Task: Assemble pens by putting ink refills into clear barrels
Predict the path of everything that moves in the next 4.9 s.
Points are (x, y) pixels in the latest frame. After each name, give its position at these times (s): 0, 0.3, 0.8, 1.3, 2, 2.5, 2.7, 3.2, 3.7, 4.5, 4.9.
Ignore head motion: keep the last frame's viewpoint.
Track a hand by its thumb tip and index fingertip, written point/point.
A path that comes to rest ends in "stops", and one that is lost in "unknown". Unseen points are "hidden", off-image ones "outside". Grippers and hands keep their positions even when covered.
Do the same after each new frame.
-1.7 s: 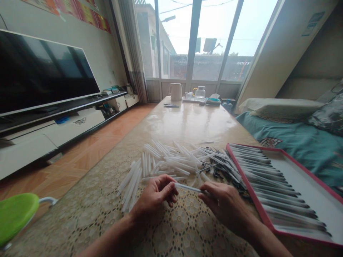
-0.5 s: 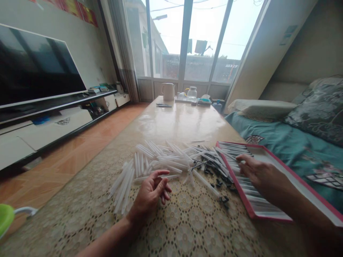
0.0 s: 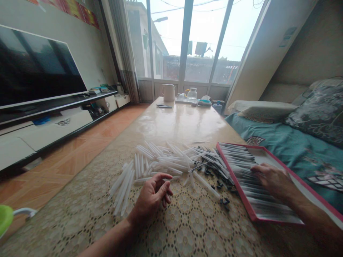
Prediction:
clear pen barrel: hidden hidden hidden (168, 181) (155, 174) (152, 172) (152, 172) (155, 173) (157, 173) (161, 177) (163, 178)
thin ink refill: hidden hidden hidden hidden (195, 165) (182, 178) (182, 178) (176, 177) hidden hidden hidden
black pen end plug: hidden hidden hidden hidden hidden hidden hidden hidden hidden (190, 175) (183, 180)
left hand: (172, 181)/(172, 179) (173, 182)/(173, 180) (175, 186)/(174, 186) (172, 183)/(175, 179) (157, 170)/(159, 172) (151, 171)/(153, 171) (151, 171)/(153, 170) (156, 171)/(158, 171) (157, 173)/(159, 172) (164, 176)/(166, 175) (167, 177)/(168, 176)
right hand: (257, 173)/(251, 172) (256, 174)/(252, 176) (194, 181)/(196, 182) (184, 190)/(185, 194) (201, 167)/(197, 168) (192, 184)/(188, 185) (192, 184)/(188, 185) (190, 184)/(185, 182) (206, 170)/(204, 171) (191, 178)/(189, 176) (182, 183)/(183, 181)

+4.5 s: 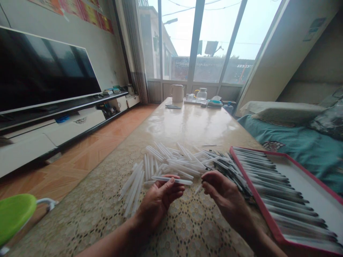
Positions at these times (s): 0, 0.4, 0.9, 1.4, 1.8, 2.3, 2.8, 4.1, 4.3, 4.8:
clear pen barrel: (172, 181) (174, 182) (174, 182) (174, 182) (175, 183) (175, 183) (176, 184) (176, 189) (183, 185) (196, 175)
black pen end plug: (203, 181) (196, 186) (195, 186) (196, 187) (197, 188) (196, 188) hidden hidden hidden hidden
left hand: (175, 180)/(177, 178) (178, 181)/(179, 180) (178, 182)/(180, 181) (180, 185)/(182, 182) (179, 184)/(181, 182) (179, 184)/(181, 182) (180, 184)/(183, 183) (188, 194)/(190, 192) (186, 192)/(187, 187) (166, 180)/(173, 174)
right hand: (204, 184)/(202, 181) (195, 189)/(196, 187) (197, 187)/(196, 190) (196, 186)/(195, 194) (199, 186)/(198, 203) (196, 189)/(196, 193) (197, 188)/(198, 201) (194, 197)/(194, 198) (195, 194)/(191, 194) (204, 186)/(202, 186)

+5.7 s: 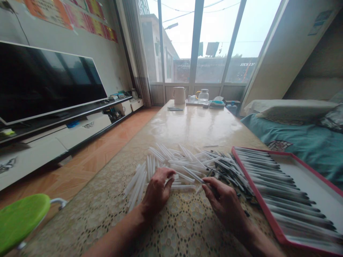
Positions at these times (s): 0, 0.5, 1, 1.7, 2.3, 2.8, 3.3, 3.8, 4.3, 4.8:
clear pen barrel: (195, 176) (190, 185) (189, 186) (188, 192) (190, 189) (285, 183) hidden hidden hidden hidden
clear pen barrel: hidden hidden hidden hidden hidden (221, 194) (221, 194) (217, 190) (187, 181) (156, 175)
thin ink refill: hidden hidden hidden hidden hidden (202, 183) (202, 183) (202, 183) (202, 183) (177, 169)
left hand: (172, 179)/(177, 174) (172, 175)/(168, 169) (178, 182)/(176, 181) (180, 187)/(182, 189) (183, 190)/(185, 179) (180, 181)/(180, 176) (181, 182)/(182, 182) (185, 190)/(185, 191) (188, 193)/(192, 187) (157, 169)/(162, 175)
right hand: (205, 186)/(202, 184) (205, 198)/(202, 197) (202, 196)/(201, 198) (198, 196)/(201, 205) (199, 193)/(201, 205) (285, 183)/(282, 184) (276, 191)/(272, 186) (223, 188)/(223, 190) (196, 185)/(196, 186) (184, 179)/(174, 178)

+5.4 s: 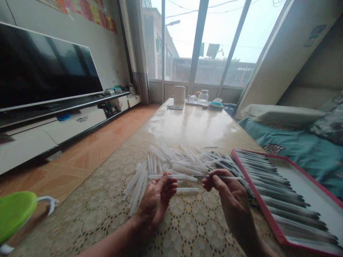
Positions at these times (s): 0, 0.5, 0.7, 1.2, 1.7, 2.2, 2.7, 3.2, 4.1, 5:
clear pen barrel: (167, 176) (175, 180) (171, 177) (178, 183) (180, 181) (180, 182) (181, 181) (181, 182) stops
thin ink refill: (215, 177) (201, 184) hidden hidden hidden hidden hidden hidden hidden hidden
black pen end plug: hidden hidden (215, 173) (214, 174) (203, 186) (201, 186) (201, 185) (201, 185) stops
left hand: (167, 175)/(171, 175) (173, 178)/(176, 179) (167, 175)/(173, 175) (179, 182)/(182, 183) (179, 181)/(181, 180) (180, 182)/(181, 180) (180, 182)/(181, 181) (181, 182)/(183, 181) (183, 184)/(185, 184) (183, 183)/(184, 184)
right hand: (215, 176)/(210, 178) (196, 188)/(192, 185) (219, 176)/(214, 175) (216, 176)/(211, 177) (203, 186)/(204, 187) (202, 186)/(203, 185) (202, 185)/(203, 184) (202, 186)/(202, 185) (202, 187)/(203, 199) (201, 188)/(201, 196)

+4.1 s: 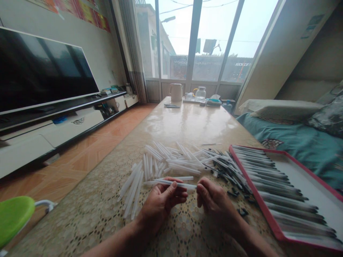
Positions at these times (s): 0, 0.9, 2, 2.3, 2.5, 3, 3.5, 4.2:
clear pen barrel: (176, 183) (176, 184) (177, 186) (186, 176) (190, 172) (192, 173) (191, 172) (185, 184)
clear pen cap: hidden hidden hidden hidden hidden hidden (159, 166) (166, 177)
left hand: (178, 183)/(180, 184) (177, 183)/(180, 183) (183, 188)/(185, 188) (174, 180)/(174, 174) (163, 175)/(167, 171) (170, 178)/(171, 177) (163, 169)/(163, 160) (169, 173)/(165, 176)
right hand: (197, 186)/(199, 198) (197, 187)/(197, 195) (196, 188)/(196, 198) (198, 188)/(195, 192) (201, 183)/(200, 188) (202, 183)/(199, 186) (203, 185)/(199, 183) (202, 195)/(199, 194)

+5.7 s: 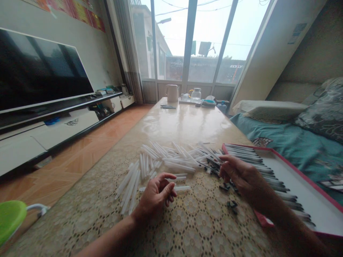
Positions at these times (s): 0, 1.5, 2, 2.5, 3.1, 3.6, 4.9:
clear pen barrel: hidden (182, 162) (168, 177) (164, 174) (158, 172) (167, 177) (168, 177)
thin ink refill: hidden hidden (206, 165) (207, 167) (190, 175) (184, 178) hidden
left hand: (175, 183)/(176, 179) (176, 183)/(177, 175) (168, 174)/(170, 177) (163, 173)/(163, 172) (160, 171)/(159, 171) (169, 176)/(175, 175) (170, 175)/(172, 177)
right hand: (223, 165)/(216, 163) (198, 165)/(198, 166) (212, 167)/(210, 168) (213, 170)/(212, 171) (203, 180)/(205, 184) (195, 181)/(190, 177) (189, 183)/(189, 183)

